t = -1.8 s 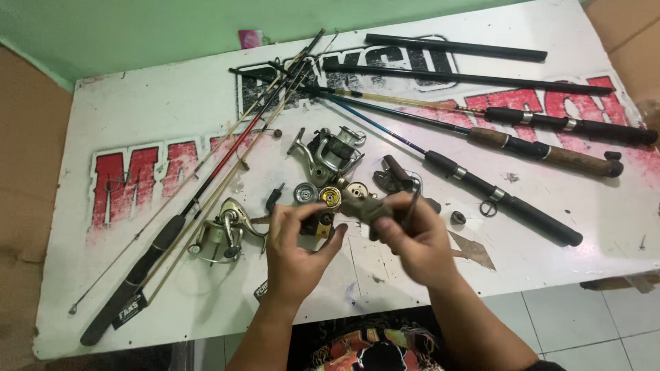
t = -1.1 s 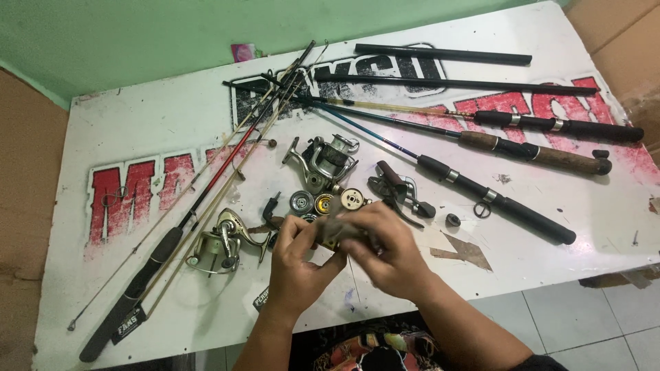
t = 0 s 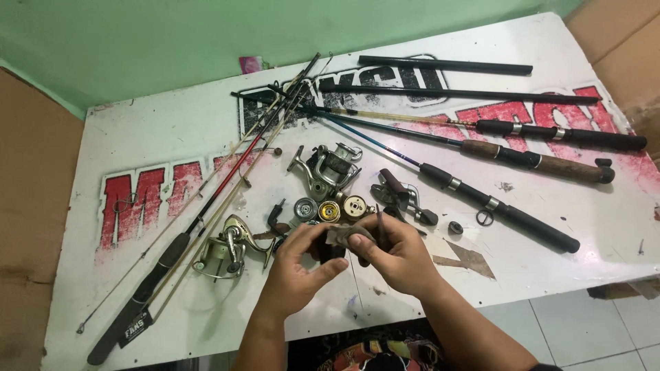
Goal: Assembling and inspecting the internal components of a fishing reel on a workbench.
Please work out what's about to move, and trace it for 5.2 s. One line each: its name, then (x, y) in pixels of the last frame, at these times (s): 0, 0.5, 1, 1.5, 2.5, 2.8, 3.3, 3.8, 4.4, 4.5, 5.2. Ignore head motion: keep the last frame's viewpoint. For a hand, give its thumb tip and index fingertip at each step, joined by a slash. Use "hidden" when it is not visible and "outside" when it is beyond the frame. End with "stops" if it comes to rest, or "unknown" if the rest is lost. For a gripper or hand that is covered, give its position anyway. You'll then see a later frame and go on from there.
black and gold reel part: (328, 248) (318, 230) (321, 238) (327, 245) (324, 242) (325, 244) (318, 247) (315, 248) (322, 235) (326, 241) (328, 235)
gray-brown cleaning rag: (349, 237) (346, 233) (350, 234) (358, 230) (352, 227) (350, 227) (343, 230) (338, 228) (349, 223) (350, 221) (353, 219)
thin metal tool: (381, 228) (373, 229) (373, 227) (377, 217) (379, 221) (381, 220) (369, 220) (363, 222) (378, 225) (377, 216) (383, 217)
left hand: (344, 260)/(337, 226) (316, 239)/(325, 216) (342, 246)/(334, 223) (351, 255)/(332, 227) (340, 248)/(333, 219) (343, 252)/(335, 225) (340, 251)/(325, 232) (338, 251)/(326, 230) (346, 241)/(334, 223) (350, 246)/(335, 230) (351, 241)/(338, 224)
right hand: (354, 239)/(354, 239) (347, 238)/(349, 232) (352, 243)/(359, 241) (354, 234)/(361, 234) (356, 231)/(354, 231) (354, 231)/(356, 231) (346, 232)/(345, 229) (340, 231)/(338, 229) (353, 232)/(349, 226) (355, 226)/(352, 223) (356, 229)/(356, 221)

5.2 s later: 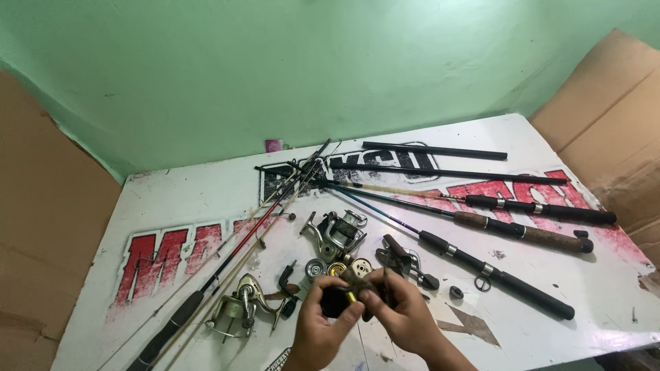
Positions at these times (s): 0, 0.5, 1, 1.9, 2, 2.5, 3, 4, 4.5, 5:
black and gold reel part: (337, 301) (338, 303) (339, 300) (320, 290) (333, 296) (328, 281) (336, 282) (335, 281) (333, 279) (339, 283)
gray-brown cleaning rag: (360, 286) (358, 281) (357, 277) (372, 277) (362, 288) (359, 280) (357, 281) (355, 279) (355, 282) (364, 290)
thin metal tool: (387, 284) (386, 284) (384, 281) (400, 280) (399, 282) (391, 292) (388, 288) (389, 285) (392, 290) (380, 295)
left hand: (359, 306)/(346, 290) (359, 306)/(347, 289) (360, 305)/(349, 288) (340, 294)/(328, 276) (353, 307)/(337, 282) (338, 290)/(327, 266) (340, 287)/(338, 273) (343, 292)/(338, 268) (340, 287)/(334, 264) (350, 290)/(346, 261)
right hand: (362, 295)/(363, 288) (362, 290)/(361, 287) (363, 285)/(365, 289) (376, 287)/(374, 281) (363, 298)/(362, 291) (365, 292)/(364, 291) (360, 284)/(361, 278) (363, 288)/(362, 278) (360, 295)/(358, 285) (362, 296)/(358, 295)

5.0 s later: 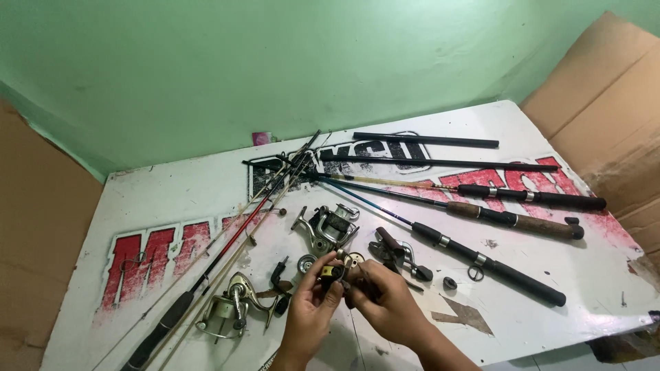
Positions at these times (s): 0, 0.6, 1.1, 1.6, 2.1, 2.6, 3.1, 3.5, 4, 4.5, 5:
black and gold reel part: (329, 275) (303, 284) (309, 283) (331, 283) (327, 286) (329, 290) (335, 293) (338, 297) (330, 289) (340, 295) (342, 293)
gray-brown cleaning rag: (354, 281) (334, 291) (340, 291) (355, 289) (355, 293) (351, 291) (353, 294) (359, 296) (352, 294) (359, 290) (360, 289)
thin metal tool: (370, 286) (406, 267) (386, 264) stops
left hand: (340, 282)/(335, 253) (322, 287)/(312, 262) (326, 291)/(313, 261) (341, 302)/(329, 256) (341, 303)/(332, 269) (349, 312)/(330, 277) (355, 313)/(334, 285) (356, 315)/(332, 289) (346, 315)/(324, 283) (345, 313)/(340, 272) (339, 305)/(337, 270)
right hand: (352, 287)/(348, 287) (400, 269)/(394, 245) (389, 272)/(387, 262) (355, 288)/(349, 274) (350, 296)/(347, 287) (351, 297)/(349, 287) (357, 296)/(356, 289) (356, 299)/(358, 295) (351, 302)/(354, 297) (359, 284)/(353, 278) (359, 285)/(352, 282)

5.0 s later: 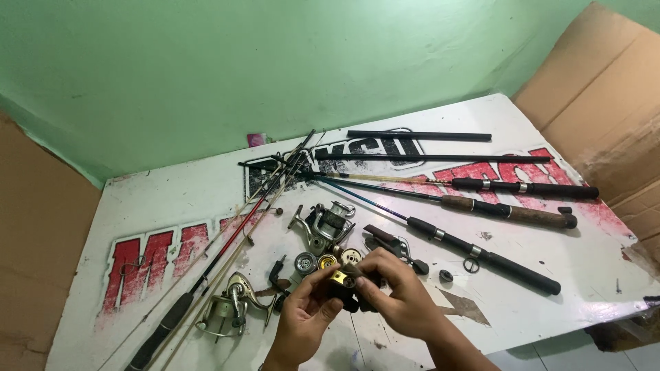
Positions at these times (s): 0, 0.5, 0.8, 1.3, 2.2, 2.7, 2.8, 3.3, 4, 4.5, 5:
black and gold reel part: (342, 288) (339, 285) (339, 286) (334, 283) stops
gray-brown cleaning rag: (360, 282) (358, 281) (357, 280) (357, 285) (349, 289) (348, 288) (348, 289) (349, 290) (353, 283) stops
left hand: (340, 299)/(337, 266) (332, 295)/(336, 263) (333, 294)/(339, 264) (325, 291)/(335, 266) (326, 285)/(334, 272) (325, 285)/(334, 272) (326, 285)/(334, 272) (326, 287)/(332, 274) (330, 289)/(335, 277) stops
right hand: (358, 278)/(352, 276) (351, 288)/(345, 273) (356, 285)/(349, 271) (353, 287)/(345, 273) (351, 289)/(337, 274) (351, 286)/(339, 277) (349, 290)/(339, 276) (352, 287)/(340, 275) (358, 280)/(349, 268) (353, 285)/(347, 273) (354, 287)/(352, 272)

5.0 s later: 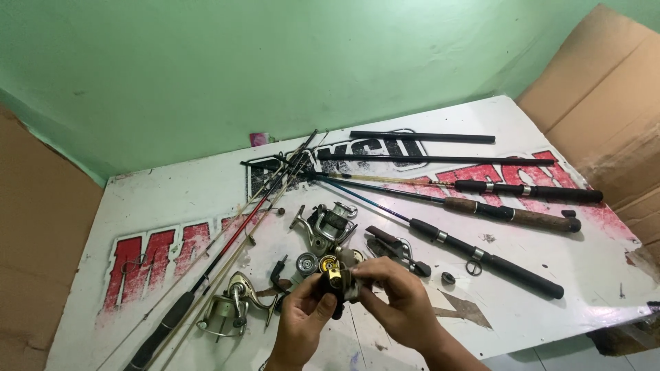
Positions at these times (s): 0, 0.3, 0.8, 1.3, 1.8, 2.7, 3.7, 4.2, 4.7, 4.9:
left hand: (333, 295)/(337, 280) (331, 290)/(334, 275) (333, 292)/(338, 282) (330, 293)/(335, 280) (330, 289)/(337, 277) (341, 306)/(325, 268) (320, 290)/(322, 262) (321, 284)/(332, 264) stops
right hand: (355, 289)/(354, 274) (353, 293)/(348, 282) (355, 293)/(346, 284) (352, 296)/(344, 285) (349, 294)/(343, 280) (356, 285)/(350, 282) (354, 290)/(345, 287) (361, 289)/(351, 288) stops

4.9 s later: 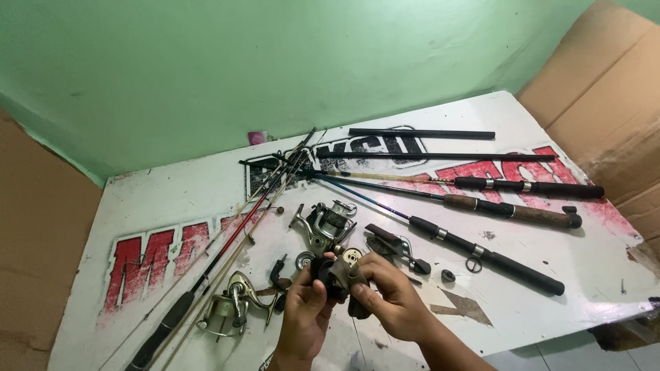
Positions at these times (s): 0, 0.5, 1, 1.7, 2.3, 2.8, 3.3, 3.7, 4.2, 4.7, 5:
left hand: (320, 282)/(330, 257) (322, 284)/(332, 259) (320, 285)/(329, 259) (321, 285)/(330, 260) (321, 281)/(313, 256) (324, 276)/(322, 263) (328, 278)/(320, 271) stops
right hand: (357, 286)/(350, 287) (361, 290)/(351, 289) (356, 291)/(351, 289) (357, 290)/(350, 290) (365, 290)/(357, 284) (343, 295)/(343, 283) stops

